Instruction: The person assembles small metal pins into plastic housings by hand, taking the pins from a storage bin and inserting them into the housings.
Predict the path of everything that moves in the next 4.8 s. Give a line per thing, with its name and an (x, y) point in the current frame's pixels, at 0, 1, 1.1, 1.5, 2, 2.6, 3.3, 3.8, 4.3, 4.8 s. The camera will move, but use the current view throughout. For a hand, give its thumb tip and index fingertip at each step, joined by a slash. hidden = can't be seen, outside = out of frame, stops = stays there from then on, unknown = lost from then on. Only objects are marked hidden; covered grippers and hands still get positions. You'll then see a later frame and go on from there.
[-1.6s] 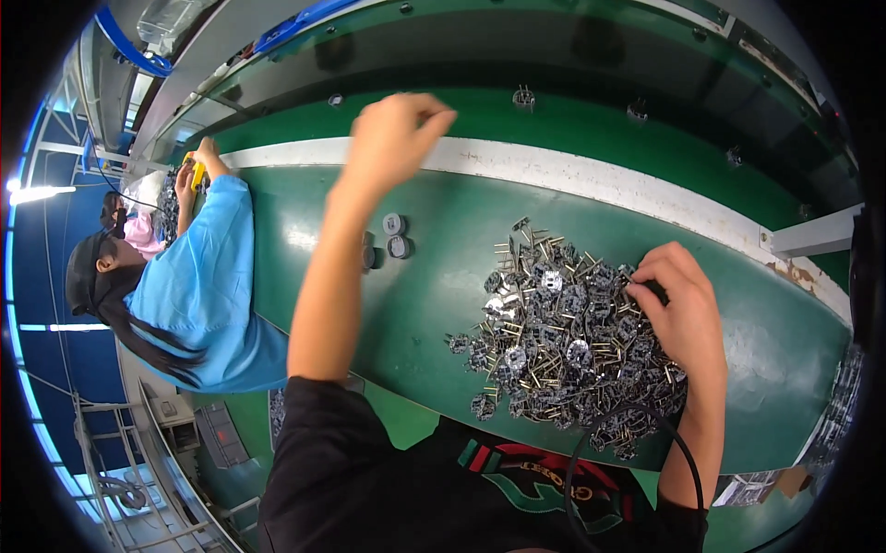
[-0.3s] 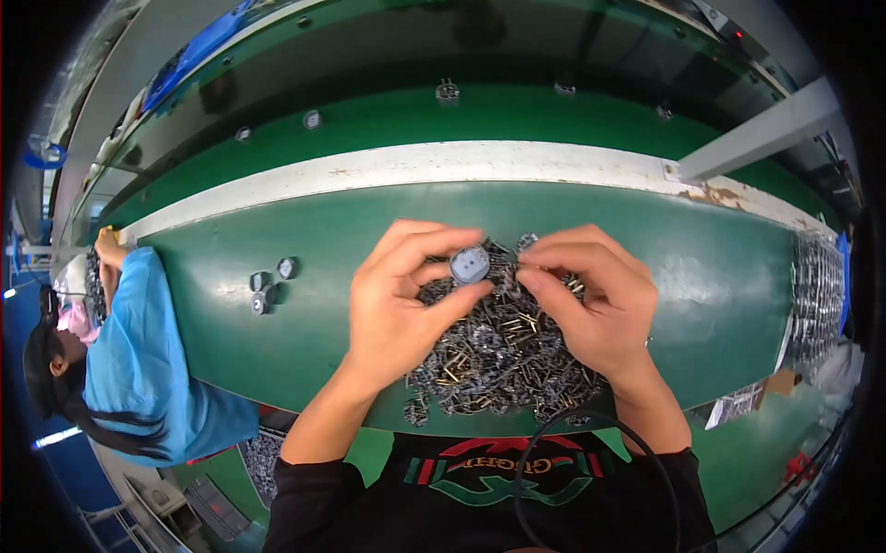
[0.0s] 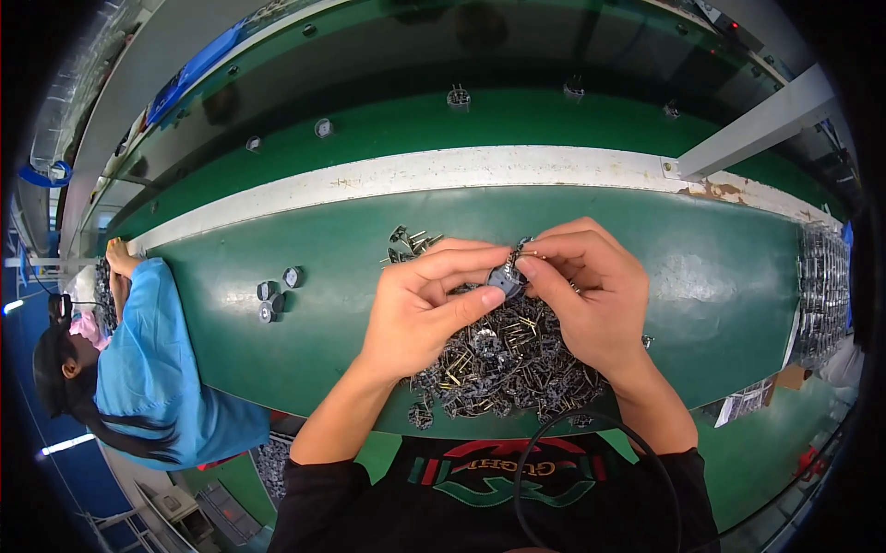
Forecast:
gray plastic housing: (504, 282) (493, 264) (458, 197) (489, 132) (522, 66) stops
gray plastic housing: (324, 129) (324, 129) (324, 129) (359, 119) (393, 112) (490, 260) (481, 275) (341, 99) (364, 96) (404, 94)
gray plastic housing: (255, 144) (255, 144) (255, 144) (255, 144) (255, 144) (255, 144) (255, 144) (255, 144) (395, 99) (519, 247)
metal pin insert: (519, 257) (494, 259) (458, 192) (489, 127) (522, 61) stops
metal pin insert: hidden hidden hidden hidden (529, 255) (538, 263) (505, 276) (343, 97) (364, 94) (404, 90)
left hand: (503, 308)/(504, 249) (475, 259)/(475, 226) (444, 197)/(445, 172) (408, 68)/(403, 60) (405, 132)/(402, 104) (484, 283)/(486, 237) (499, 301)/(505, 254) (335, 102)/(334, 94) (405, 112)/(407, 92) (516, 275)/(519, 225)
right hand: (524, 267)/(528, 250) (540, 267)/(526, 245) (576, 239)/(560, 216) (545, 261)/(531, 249) (565, 269)/(549, 251) (549, 267)/(536, 252) (514, 279)/(510, 261) (526, 251)/(518, 228) (543, 259)/(537, 238) (537, 250)/(540, 236)

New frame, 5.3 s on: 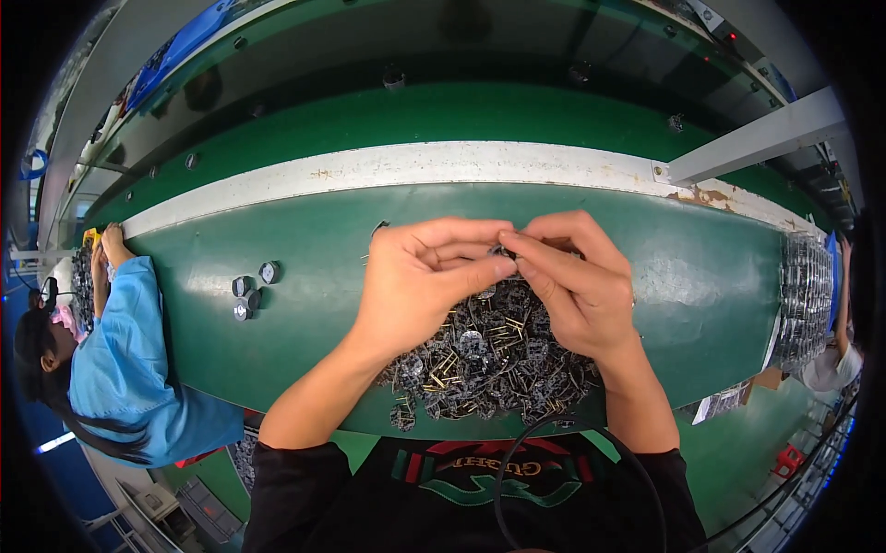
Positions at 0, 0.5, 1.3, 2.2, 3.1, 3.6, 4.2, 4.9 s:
gray plastic housing: (504, 254) (348, 106) (500, 87) stops
gray plastic housing: (257, 111) (257, 111) (450, 231) (482, 271) (356, 87) stops
gray plastic housing: (191, 162) (191, 162) (191, 162) (191, 162) (264, 136) (318, 130) (489, 282) (379, 114)
metal pin insert: (507, 253) (350, 103) (499, 81) stops
metal pin insert: hidden hidden (552, 235) (489, 273) (356, 82) stops
metal pin insert: hidden hidden hidden hidden hidden hidden (503, 282) (382, 113)
left hand: (499, 271)/(507, 224) (350, 97)/(347, 89) (455, 250)/(447, 206) (483, 273)/(490, 236) (259, 148)/(268, 122) (323, 141)/(319, 116) (496, 306)/(498, 254) (368, 111)/(371, 96)
right hand: (526, 257)/(516, 237) (531, 276)/(544, 276) (549, 239)/(540, 209) (522, 267)/(507, 245) (539, 259)/(541, 249) (525, 264)/(524, 255) (514, 273)/(517, 264) (527, 257)/(513, 234)

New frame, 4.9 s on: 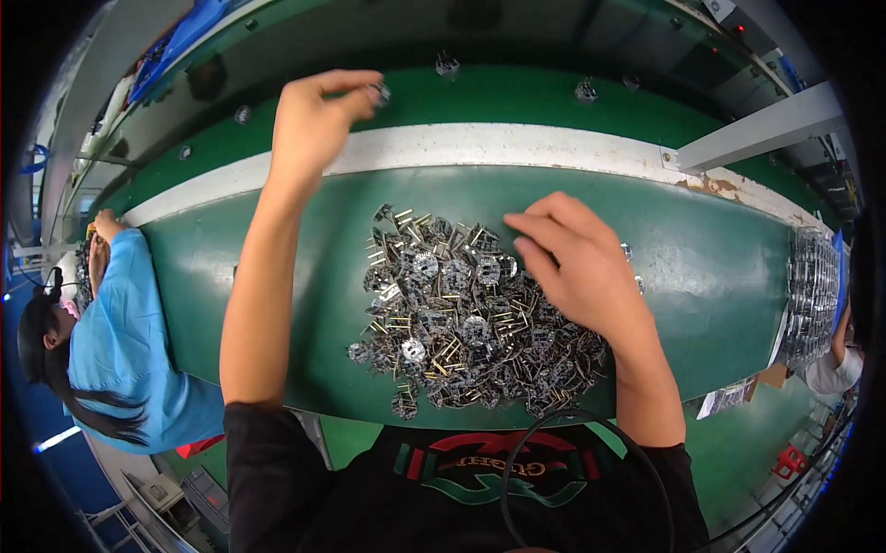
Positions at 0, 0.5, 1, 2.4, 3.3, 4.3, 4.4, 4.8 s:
gray plastic housing: (378, 95) (551, 30) stops
gray plastic housing: (244, 115) (281, 131) (332, 154) (478, 285) (406, 117) (357, 35) stops
gray plastic housing: (186, 152) (186, 152) (186, 152) (186, 152) (186, 152) (299, 110) (296, 113) (484, 259)
metal pin insert: (381, 94) (551, 27) stops
metal pin insert: hidden hidden (499, 234) (485, 282) (408, 115) (357, 31) stops
metal pin insert: hidden hidden hidden hidden hidden (542, 241) (531, 250) (519, 259)
left hand: (366, 94)/(370, 79) (274, 73)/(268, 63) (334, 156)/(338, 125) (487, 310)/(490, 258) (396, 125)/(397, 106) (304, 121)/(310, 98) (307, 125)/(312, 97) (471, 273)/(484, 220)
right hand: (535, 246)/(521, 222) (509, 242)/(515, 231) (500, 237)/(508, 238) (505, 278)/(507, 272) (563, 227)/(546, 206) (539, 250)/(527, 233) (531, 255)/(526, 239) (532, 250)/(533, 232)

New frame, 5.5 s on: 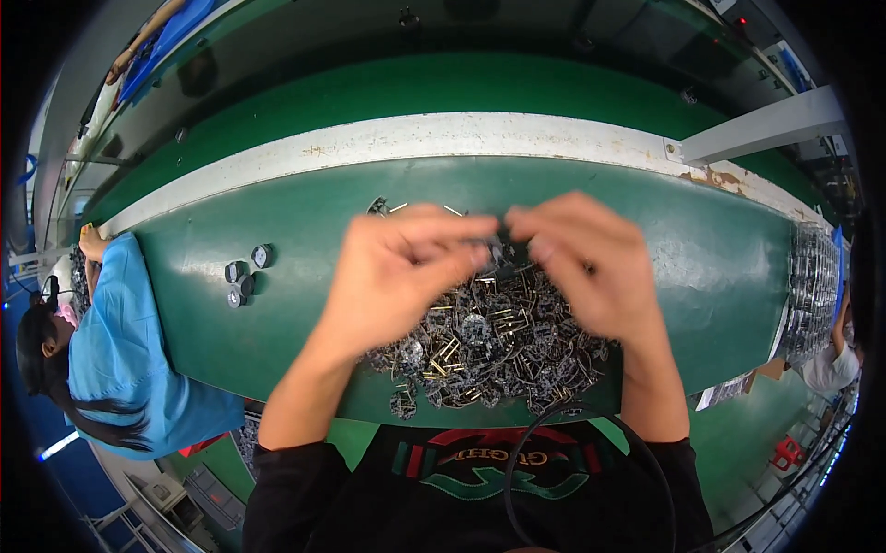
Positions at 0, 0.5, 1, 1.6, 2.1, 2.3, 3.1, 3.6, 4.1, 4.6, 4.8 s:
gray plastic housing: (496, 252) (352, 49) (379, 37) (379, 37) (379, 37) (379, 37) (379, 37) (379, 37) (379, 37) hidden hidden
gray plastic housing: (262, 256) (263, 255) (265, 254) (427, 212) (508, 250) (507, 267) (376, 32) (399, 16) stops
gray plastic housing: hidden (176, 131) (176, 131) (176, 131) (176, 131) (176, 131) (176, 131) (268, 80) (464, 218) (500, 267) (499, 266)
metal pin insert: (500, 252) (355, 47) (378, 34) (378, 34) (378, 34) (378, 34) (378, 34) (378, 34) (378, 34) hidden hidden
metal pin insert: hidden hidden hidden (541, 238) (532, 248) (516, 265) (379, 29) (399, 13) stops
metal pin insert: hidden hidden hidden hidden hidden hidden hidden (586, 251) (515, 251) (504, 263) (502, 262)
left hand: (473, 252)/(482, 214) (353, 44)/(348, 45) (270, 255)/(260, 226) (400, 205)/(426, 171) (483, 272)/(498, 218) (498, 299)/(504, 243) (372, 34)/(368, 29) (285, 88)/(281, 74) (475, 242)/(456, 188) (519, 282)/(483, 246) (517, 278)/(483, 243)
right hand: (535, 247)/(526, 225) (539, 262)/(544, 249) (586, 237)/(557, 226) (541, 251)/(524, 233) (539, 250)/(546, 230) (539, 271)/(546, 253) (562, 247)/(571, 240) (573, 256)/(580, 246) (528, 250)/(533, 232) (513, 263)/(523, 254) (510, 261)/(523, 252)

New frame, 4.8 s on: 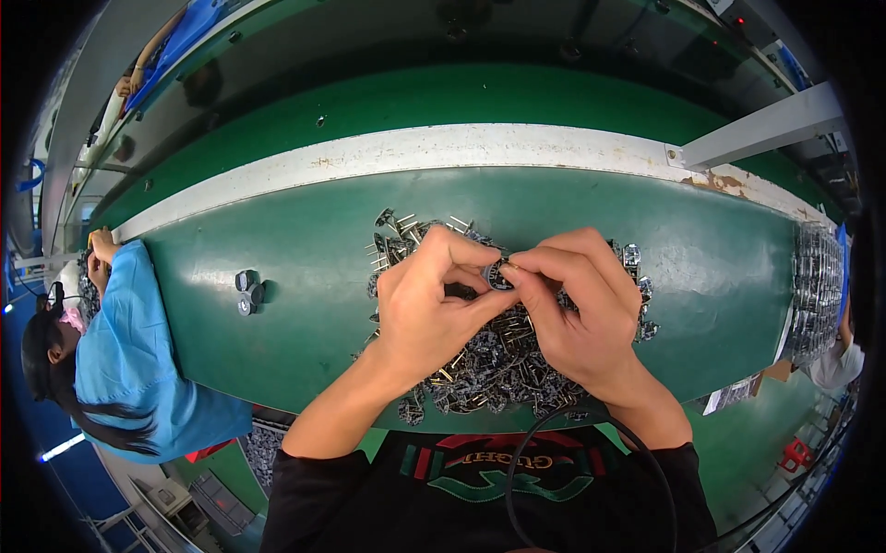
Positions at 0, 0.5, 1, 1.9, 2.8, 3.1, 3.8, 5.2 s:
gray plastic housing: (501, 274) (491, 147) hidden hidden hidden hidden hidden hidden
gray plastic housing: hidden hidden hidden (246, 279) (498, 271) (496, 272) (449, 191) (424, 24)
metal pin insert: (504, 270) (467, 141) hidden hidden hidden hidden hidden hidden
metal pin insert: hidden hidden hidden (542, 257) (510, 266) (501, 270) (452, 189) (424, 21)
metal pin insert: hidden hidden hidden hidden (505, 208) (505, 208) (508, 209) (504, 258)
left hand: (520, 285)/(486, 251) (448, 142)/(450, 125) (327, 61)/(318, 57) (265, 282)/(260, 264) (497, 297)/(505, 243) (500, 301)/(506, 249) (432, 186)/(432, 161) (497, 284)/(494, 228)
right hand: (512, 269)/(525, 259) (556, 238)/(546, 207) (514, 260)/(494, 234) (551, 261)/(531, 240) (519, 272)/(526, 258) (511, 271)/(520, 258) (542, 227)/(524, 204) (514, 260)/(517, 235)

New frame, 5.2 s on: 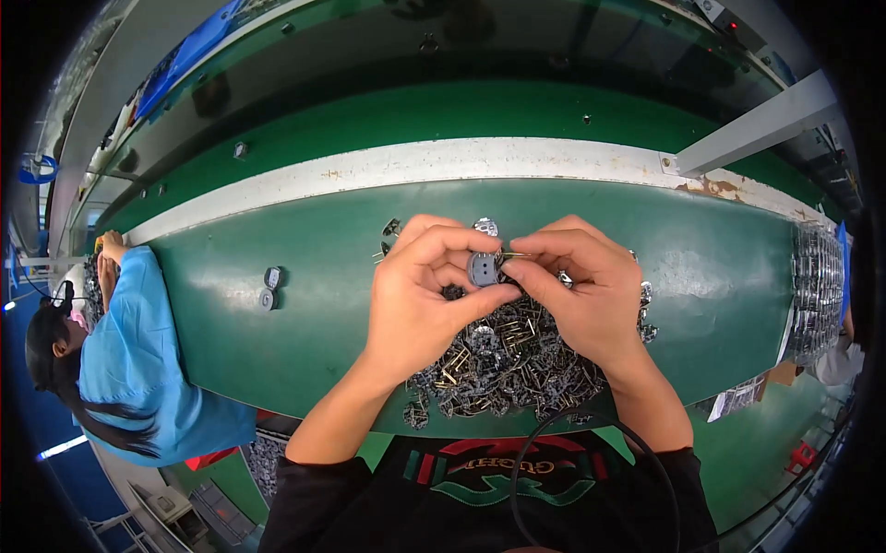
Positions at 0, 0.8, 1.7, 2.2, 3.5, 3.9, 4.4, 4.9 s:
gray plastic housing: (483, 268) (493, 287) (377, 79) (502, 51) stops
gray plastic housing: (241, 149) (241, 149) (241, 149) (313, 128) (481, 280) (463, 270) (375, 132) (338, 76)
metal pin insert: (505, 263) (494, 285) (381, 77) (501, 47) stops
metal pin insert: hidden hidden hidden (527, 240) (494, 291) (434, 203) (375, 122) (337, 73)
left hand: (499, 288)/(495, 235) (496, 299)/(494, 245) (372, 75)/(373, 54) (321, 134)/(319, 115) (499, 303)/(465, 267) (473, 289)/(472, 243) (337, 85)/(334, 84) (251, 153)/(247, 138)
right hand: (514, 265)/(517, 240) (519, 293)/(508, 271) (510, 241)/(470, 214) (536, 240)/(529, 226) (507, 293)/(502, 269) (507, 299)/(483, 262) (547, 243)/(522, 227) (537, 232)/(539, 221)

